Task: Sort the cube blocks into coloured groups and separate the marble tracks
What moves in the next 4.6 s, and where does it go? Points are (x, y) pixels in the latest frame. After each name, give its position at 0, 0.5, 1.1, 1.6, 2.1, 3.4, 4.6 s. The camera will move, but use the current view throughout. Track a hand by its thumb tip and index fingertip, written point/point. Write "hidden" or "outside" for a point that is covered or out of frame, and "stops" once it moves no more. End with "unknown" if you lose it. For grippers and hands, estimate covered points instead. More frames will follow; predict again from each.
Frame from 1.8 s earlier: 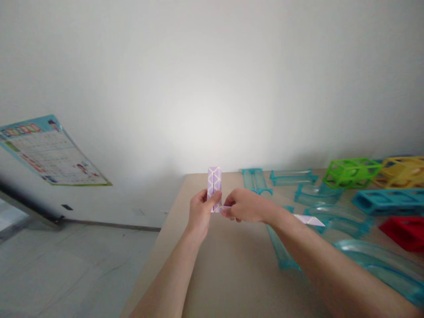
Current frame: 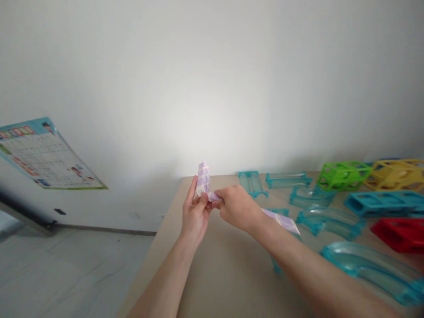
purple and white snake cube puzzle: (209, 191) (208, 193) (212, 210) (213, 212) (216, 220) (208, 196) (195, 186)
left hand: (209, 192)/(198, 177) (207, 192)/(204, 183) (206, 190)/(209, 188) (209, 189)/(213, 191) (211, 191)/(214, 197) (213, 193)/(208, 190) (206, 194)/(200, 189)
right hand: (220, 202)/(220, 208) (214, 191)/(213, 203) (213, 195)/(217, 204) (221, 199)/(229, 207) (220, 199)/(226, 206) (215, 196)/(217, 202) (210, 204)/(220, 215)

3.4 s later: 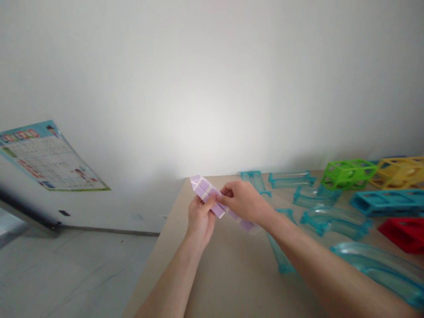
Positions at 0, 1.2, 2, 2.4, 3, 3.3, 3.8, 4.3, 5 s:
purple and white snake cube puzzle: (211, 196) (198, 187) (211, 191) (210, 191) (208, 188) (203, 188) (210, 190) (217, 190) (222, 192)
left hand: (216, 193)/(211, 190) (209, 195)/(203, 190) (213, 192)/(214, 192) (212, 192)/(213, 192) (220, 197)/(214, 189) (220, 196)/(209, 187) (229, 201)/(218, 188) (231, 209)/(227, 190) (224, 198)/(222, 191)
right hand: (218, 196)/(220, 202) (213, 204)/(223, 216) (220, 201)/(222, 204) (219, 198)/(223, 201) (220, 188)/(227, 195) (217, 188)/(226, 194) (220, 192)/(228, 196) (218, 193)/(220, 185) (222, 196)/(221, 192)

